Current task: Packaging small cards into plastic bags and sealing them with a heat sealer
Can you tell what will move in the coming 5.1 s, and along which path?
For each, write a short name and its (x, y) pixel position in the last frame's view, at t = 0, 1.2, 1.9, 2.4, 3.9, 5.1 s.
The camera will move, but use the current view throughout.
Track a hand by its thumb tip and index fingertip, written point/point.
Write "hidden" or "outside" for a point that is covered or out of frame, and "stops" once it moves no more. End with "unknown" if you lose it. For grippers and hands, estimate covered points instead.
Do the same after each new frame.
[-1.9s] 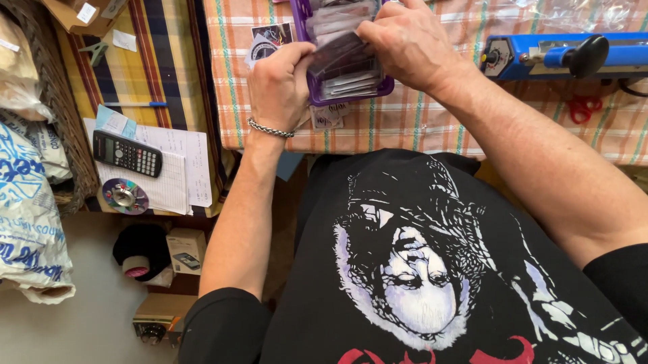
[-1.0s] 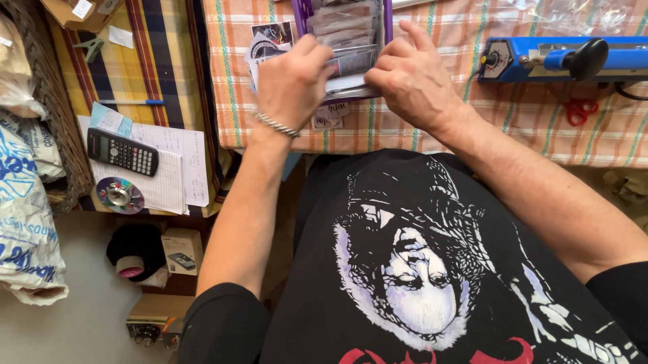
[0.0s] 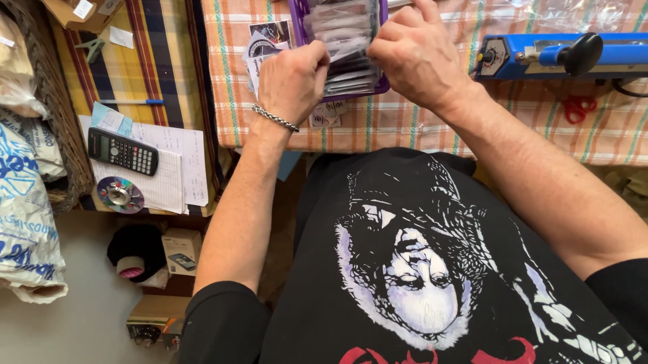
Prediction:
black card pack in clear sleeve: hidden (339, 51) (329, 34) (330, 37) (327, 32) (335, 32)
left hand: (322, 56)/(321, 68) (318, 53)/(319, 58) (320, 56)/(317, 41) (327, 60)/(317, 41) (321, 47)/(315, 29) (329, 62)/(331, 56)
right hand: (375, 43)/(383, 56) (361, 69)/(358, 65) (356, 56)/(362, 61) (361, 56)/(359, 60) (363, 48)/(365, 65) (358, 73)/(362, 44)

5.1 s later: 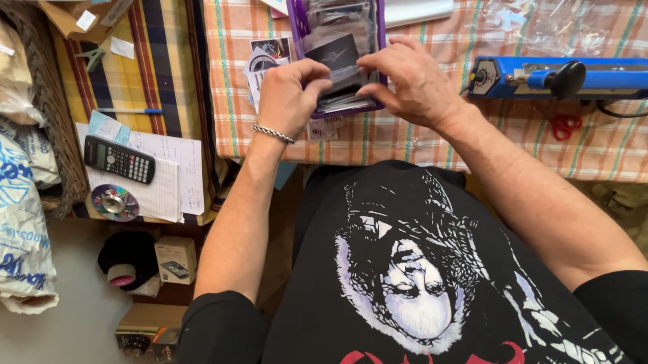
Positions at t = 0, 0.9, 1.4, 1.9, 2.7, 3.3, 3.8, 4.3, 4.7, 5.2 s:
dark card with red emblem: hidden (329, 68) (330, 70) (343, 88) (353, 79) (422, 54) stops
left hand: (330, 80)/(332, 74) (317, 68)/(312, 54) (322, 64)/(321, 56) (335, 78)/(324, 55) (326, 73)/(317, 63) (341, 107)/(348, 100) (308, 63)/(313, 65) (324, 68)/(320, 68) (341, 104)/(330, 78) (324, 99)/(330, 101)
right hand: (358, 91)/(362, 64) (355, 94)/(363, 87) (358, 106)/(367, 102) (368, 72)/(371, 75) (374, 67)/(374, 70) (419, 101)/(416, 95) (361, 103)/(368, 97) (375, 87)/(381, 91) (376, 82)/(389, 83) (387, 77)/(392, 68)

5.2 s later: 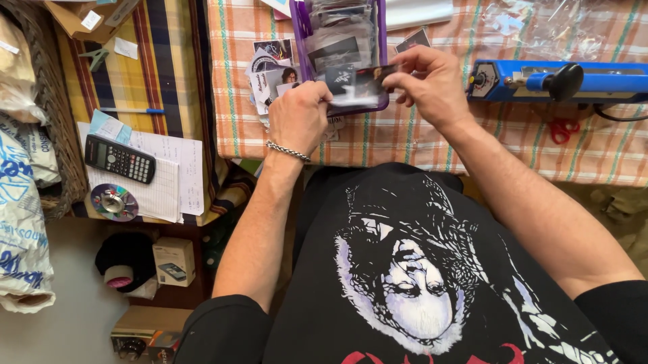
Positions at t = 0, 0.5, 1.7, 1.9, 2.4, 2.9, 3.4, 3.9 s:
black photo card with orange figures: (373, 79) (357, 76) (338, 64) (334, 64) (334, 63) hidden hidden hidden
left hand: (321, 99)/(328, 101) (320, 90)/(328, 103) (324, 71)/(325, 77) (320, 67)/(320, 76) (320, 67)/(318, 71) (320, 76)/(317, 81) (332, 102)/(327, 99) (329, 103)/(329, 104)
right hand: (384, 77)/(389, 68) (374, 75)/(377, 77) (362, 94)/(365, 72) (358, 87)/(365, 81) (361, 82)/(366, 81) (359, 103)/(376, 74) (366, 94)/(365, 93) (368, 96)/(366, 96)

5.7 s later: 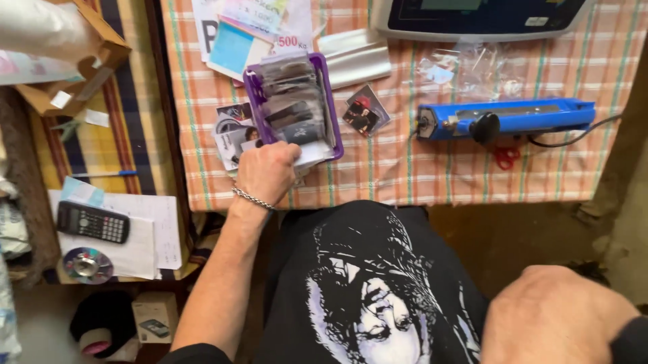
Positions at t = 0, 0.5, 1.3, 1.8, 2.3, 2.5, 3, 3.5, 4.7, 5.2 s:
left hand: (286, 155)/(294, 162) (299, 168)/(293, 169) (299, 165)/(291, 163) (288, 131)/(292, 133) (275, 129)/(281, 134) (278, 139)/(281, 152) (271, 142)/(286, 139) (287, 131)/(285, 138) (275, 159)/(282, 165) (269, 147)/(279, 151)
right hand: outside/(609, 260) (441, 178)/(428, 187) (322, 139)/(324, 145) (328, 160)/(317, 159) (334, 147)/(329, 157) (328, 129)/(322, 128) (320, 122)/(315, 129) (319, 126)/(321, 134) (320, 125)/(312, 129) (308, 119)/(316, 130)

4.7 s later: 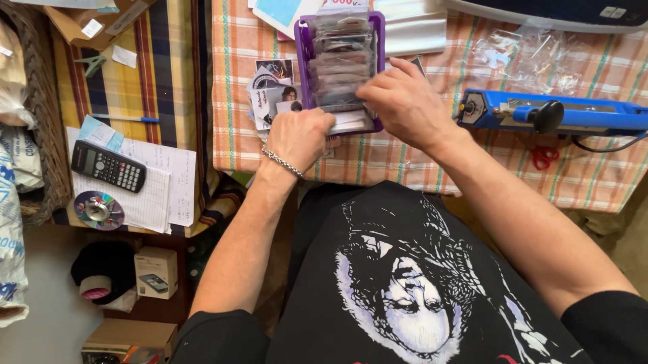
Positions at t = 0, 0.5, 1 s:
left hand: (314, 125)/(320, 134) (311, 112)/(320, 118) (332, 99)/(328, 83)
right hand: (371, 95)/(361, 98) (358, 87)/(364, 100) (361, 88)/(362, 85)

